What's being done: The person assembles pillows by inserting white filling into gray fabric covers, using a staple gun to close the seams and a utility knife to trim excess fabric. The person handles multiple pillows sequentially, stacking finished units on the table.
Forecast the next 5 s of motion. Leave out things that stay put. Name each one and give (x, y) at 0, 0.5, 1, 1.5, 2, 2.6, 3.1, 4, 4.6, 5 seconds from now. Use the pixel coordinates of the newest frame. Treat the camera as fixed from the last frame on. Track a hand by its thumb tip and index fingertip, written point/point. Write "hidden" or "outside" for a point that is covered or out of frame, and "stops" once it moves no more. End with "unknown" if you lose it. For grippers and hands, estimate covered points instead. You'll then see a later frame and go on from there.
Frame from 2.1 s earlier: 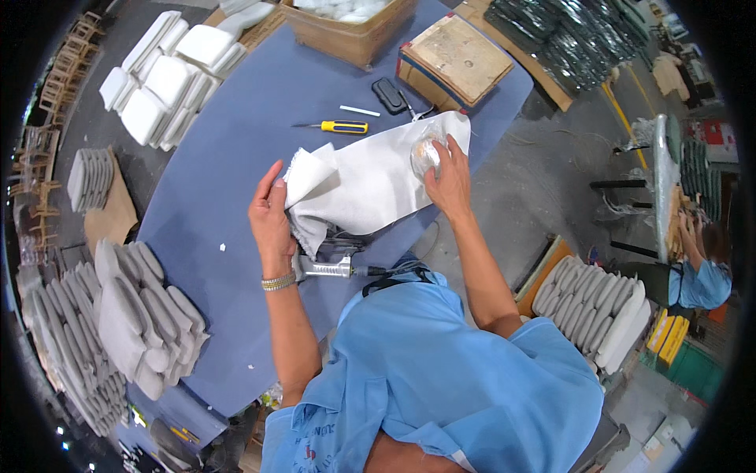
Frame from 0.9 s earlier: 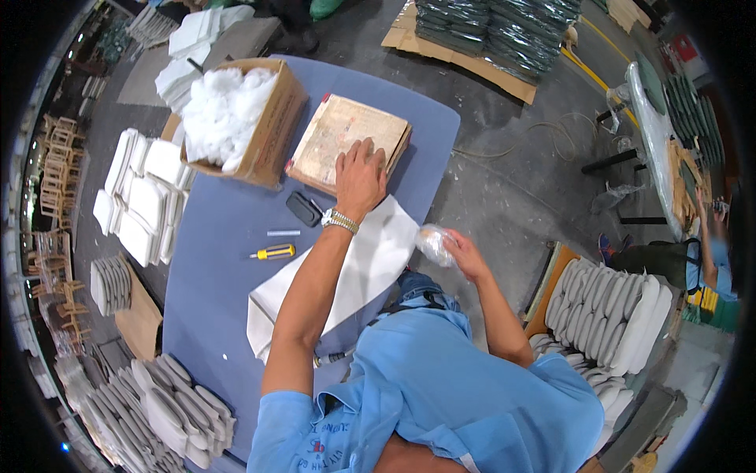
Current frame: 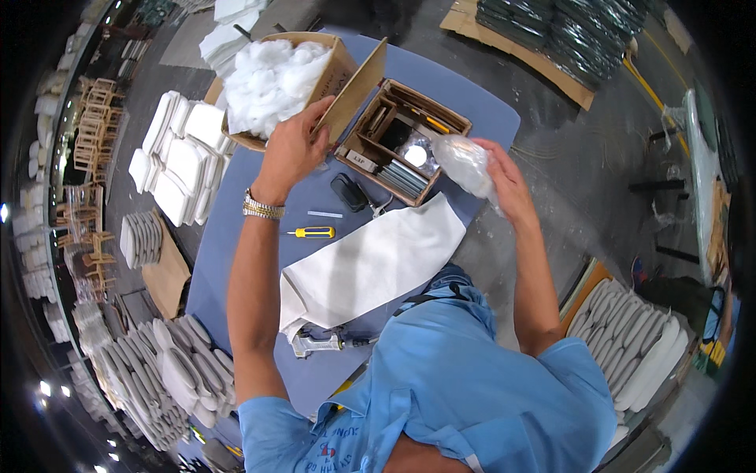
white fabric scrap: (370, 265) (370, 265) (370, 265) (370, 265) (370, 265) (370, 265) (370, 265) (370, 265) (367, 272) (332, 303)
small clear plastic-wrapped bundle: (464, 163) (438, 124) (410, 143) (449, 135) (463, 130) (478, 150) (386, 163) hidden hidden hidden
small white labeled box: (361, 161) (361, 161) (377, 155) (392, 149) (406, 143) (410, 132) (412, 123) (412, 123) hidden hidden
left hand: (325, 130)/(329, 99) (323, 134)/(317, 152) (372, 150)/(368, 140) (381, 159)/(371, 141) (416, 155)/(394, 130) (435, 146)/(411, 130) (353, 188)/(345, 182) (347, 196)/(352, 176) (305, 297)/(284, 293) (281, 326)/(281, 322)
right hand: (488, 156)/(473, 145) (456, 114)/(443, 105) (424, 131)/(416, 127) (470, 130)/(458, 123) (491, 125)/(476, 117) (501, 147)/(491, 136) (398, 161)/(397, 142) (366, 185)/(364, 173) (452, 232)/(456, 220) (377, 262)/(375, 253)

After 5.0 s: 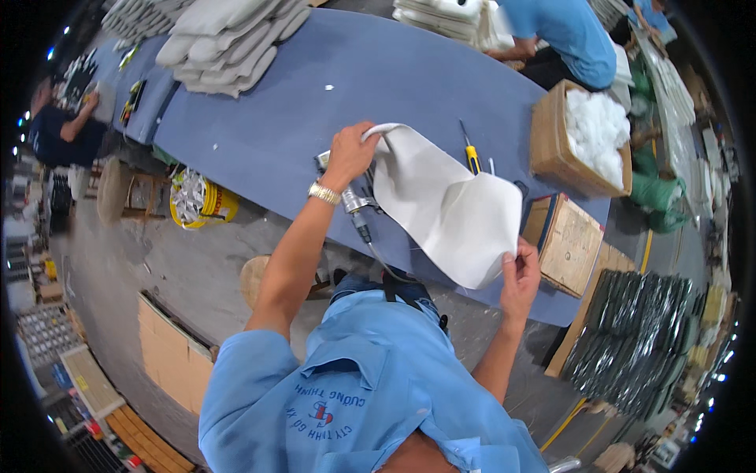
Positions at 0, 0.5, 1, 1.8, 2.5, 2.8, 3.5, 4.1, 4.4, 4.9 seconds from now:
white fabric scrap: (443, 207) (262, 227) (238, 203) (207, 213) (195, 212) (175, 194) (192, 192) stops
left hand: (380, 137)/(379, 136) (318, 222)/(291, 181) (247, 199)/(243, 189) (184, 281)/(188, 271) (197, 210)/(193, 198) (169, 208)/(165, 205) (229, 202)/(231, 200) (180, 97)/(182, 86) (219, 36)/(226, 12) (215, 48)/(224, 24)
right hand: (505, 254)/(509, 251) (331, 213)/(343, 182) (258, 192)/(257, 174) (285, 131)/(286, 123) (181, 194)/(172, 188) (175, 150)/(175, 146) (214, 166)/(219, 160) (241, 177)/(252, 170) (304, 186)/(318, 179) (305, 137)/(311, 135)

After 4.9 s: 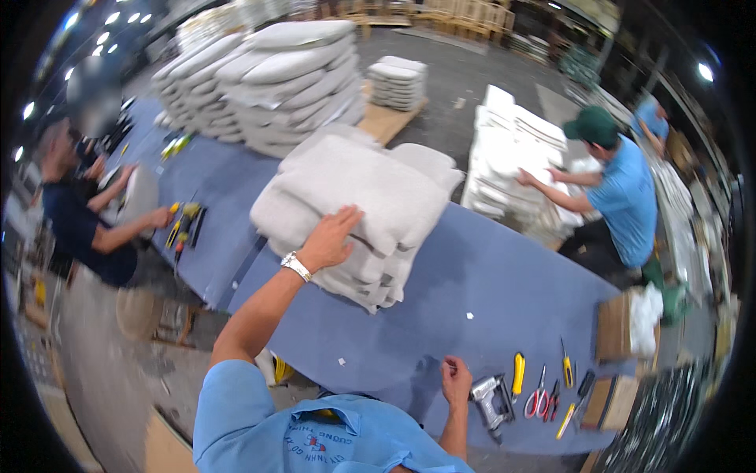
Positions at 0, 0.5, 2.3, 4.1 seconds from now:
gray fabric-covered cushion: (300, 33) (300, 33) (356, 199) (472, 335)
left hand: (348, 241)/(364, 213) (251, 256)/(249, 246) (248, 235)/(250, 229) unknown
right hand: (447, 365)/(449, 361) (457, 262)/(457, 261) (529, 10)/(547, 22) (526, 399)/(532, 386)

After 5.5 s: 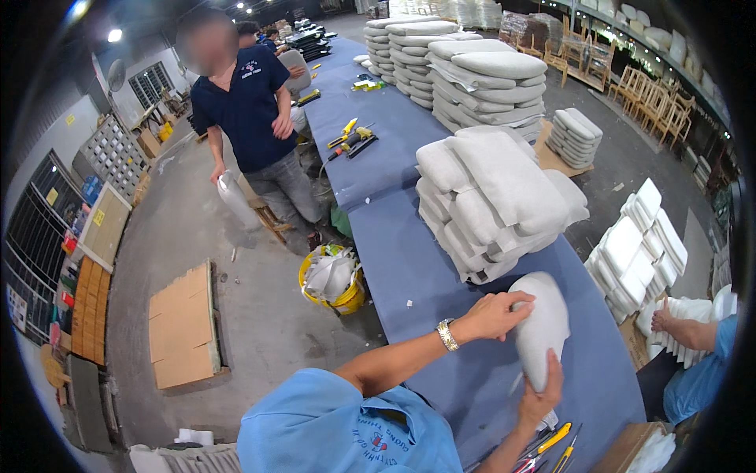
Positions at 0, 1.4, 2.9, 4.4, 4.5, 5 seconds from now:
gray fabric-covered cushion: (540, 325) (496, 329) (509, 381) (527, 366) (539, 363) (504, 372)
left hand: (528, 311)/(529, 298) (514, 309)/(512, 276) (435, 374)/(449, 359) (501, 370)/(524, 348) (500, 392)/(526, 373) (522, 299)/(542, 277)
right hand: (523, 379)/(550, 353) (547, 309)/(532, 293) (616, 330)/(593, 324) (589, 343)/(591, 307) (597, 340)/(596, 305) (575, 356)/(570, 312)

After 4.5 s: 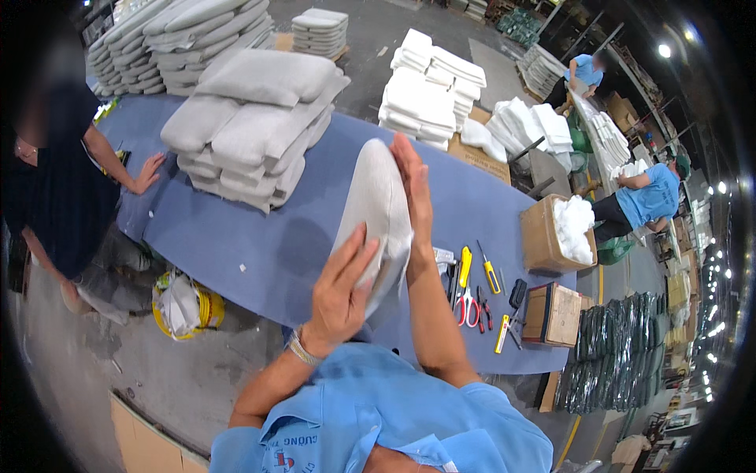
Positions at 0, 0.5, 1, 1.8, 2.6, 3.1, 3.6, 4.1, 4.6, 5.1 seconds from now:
gray fabric-covered cushion: (378, 222) (354, 254) (358, 255) (361, 237) (373, 258) (372, 257) (383, 255) (393, 257) (398, 246) (400, 249)
red and black pliers: (483, 310) (483, 310) (483, 310) (483, 310) (483, 310) (477, 308) (486, 325) (457, 209) (442, 200) (448, 204)
left hand: (363, 274)/(370, 240) (309, 181)/(321, 151) (355, 158)/(348, 119) (375, 219)/(346, 165) (357, 230)/(357, 238) (353, 217)/(346, 220) (386, 204)/(379, 200) (409, 184)/(406, 184) (420, 189)/(421, 187) (432, 181)/(438, 193)
right hand: (417, 165)/(395, 140) (402, 191)/(369, 160) (359, 143)/(343, 133) (399, 137)/(371, 132) (434, 213)/(433, 207) (461, 326)/(478, 308) (475, 333)/(481, 327) (452, 219)/(445, 231) (439, 211)/(444, 226) (445, 210)/(446, 224)

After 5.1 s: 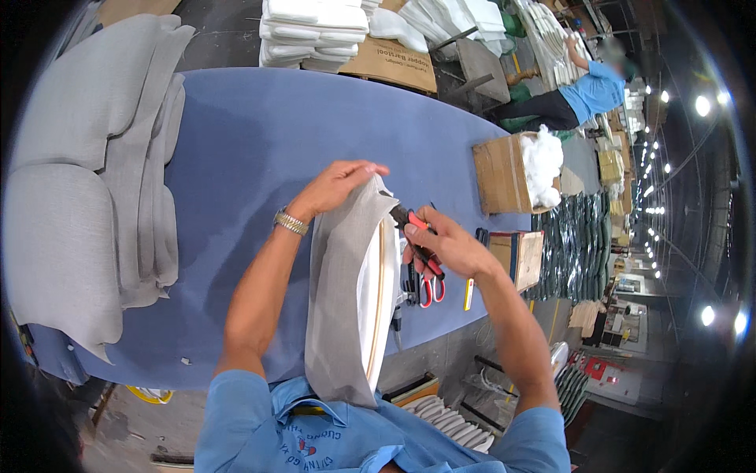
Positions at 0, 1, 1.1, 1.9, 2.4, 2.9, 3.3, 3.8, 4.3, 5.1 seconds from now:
gray fabric-covered cushion: (352, 290) (350, 288) (352, 287) (356, 277) (351, 276) (350, 272) (348, 265) (349, 276) stops
red and black pliers: (415, 233) (402, 259) (402, 259) (398, 255) (398, 254) (423, 233) (390, 202) stops
silver pneumatic staple gun: (405, 290) (405, 290) (405, 290) (405, 290) (405, 290) (405, 290) (405, 290) (435, 279) (431, 229) (420, 235)
left hand: (372, 169)/(381, 178) (390, 199)/(383, 204) (391, 198)/(386, 199) (369, 213)/(377, 194) (371, 210)/(376, 186) (373, 211)/(376, 175) (368, 216)/(368, 165) (370, 221)/(375, 170) (376, 234)/(378, 171) (384, 177)/(371, 205)
right hand: (406, 229)/(407, 240) (383, 282)/(379, 288) (382, 284)/(379, 289) (377, 295)/(371, 293) (385, 296)/(374, 296) (415, 252)/(412, 249) (405, 279)/(423, 258) (425, 285)/(428, 272) (424, 253)/(414, 207) (424, 248)/(401, 201)

